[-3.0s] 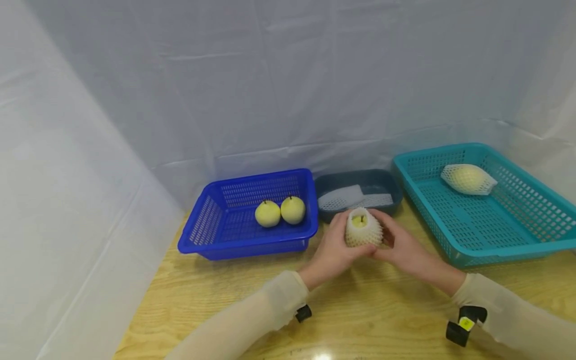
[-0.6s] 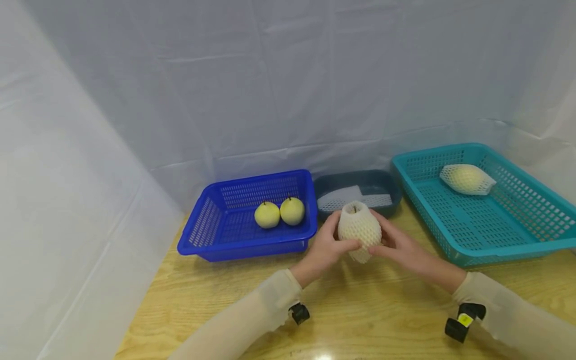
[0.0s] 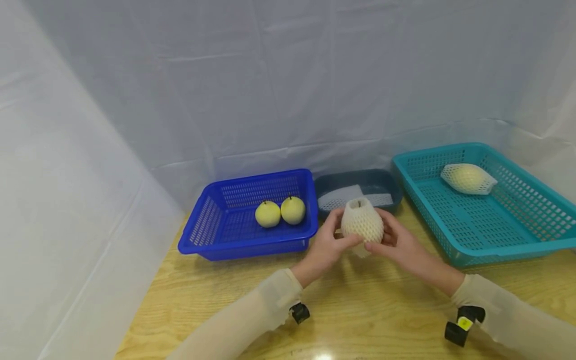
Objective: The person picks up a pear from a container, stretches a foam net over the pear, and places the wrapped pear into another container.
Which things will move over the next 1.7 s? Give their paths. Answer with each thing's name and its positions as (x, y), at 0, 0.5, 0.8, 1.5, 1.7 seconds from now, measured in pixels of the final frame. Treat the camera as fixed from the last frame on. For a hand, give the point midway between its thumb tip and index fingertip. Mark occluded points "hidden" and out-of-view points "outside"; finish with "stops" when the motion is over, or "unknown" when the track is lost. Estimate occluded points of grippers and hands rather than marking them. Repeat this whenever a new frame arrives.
pear in white foam net: (362, 224) (364, 227) (369, 229) (411, 198) (420, 186)
left hand: (347, 220) (352, 221) (356, 224) (374, 229) (394, 233)
right hand: (357, 223) (358, 223) (359, 223) (399, 191) (409, 180)

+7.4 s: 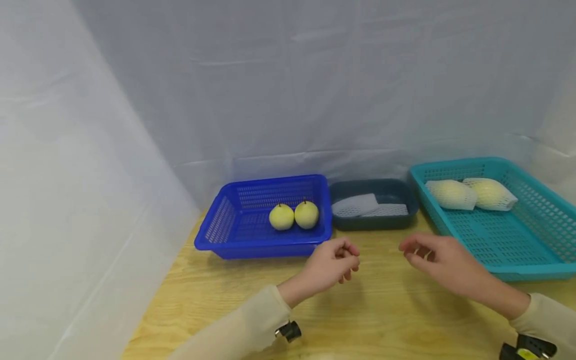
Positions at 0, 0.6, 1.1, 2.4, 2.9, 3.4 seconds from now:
left hand: (350, 256) (275, 236) (223, 229) (199, 238) stops
right hand: (390, 248) (386, 251) (384, 251) (334, 233) (298, 211) (274, 202)

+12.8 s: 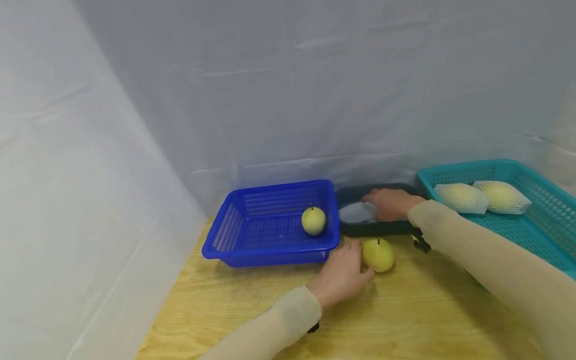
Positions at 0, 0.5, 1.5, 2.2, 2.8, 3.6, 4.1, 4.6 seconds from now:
white foam net sleeve: (358, 212) (358, 212) (363, 183) (372, 182) (375, 196) (379, 207) (385, 216) (384, 216)
left hand: (358, 254) (356, 256) (355, 255) (355, 254) (361, 237) (356, 229) (354, 228) (357, 231)
right hand: (358, 208) (360, 209) (369, 185) (374, 194) (373, 208) (371, 226) (372, 238) (371, 225)

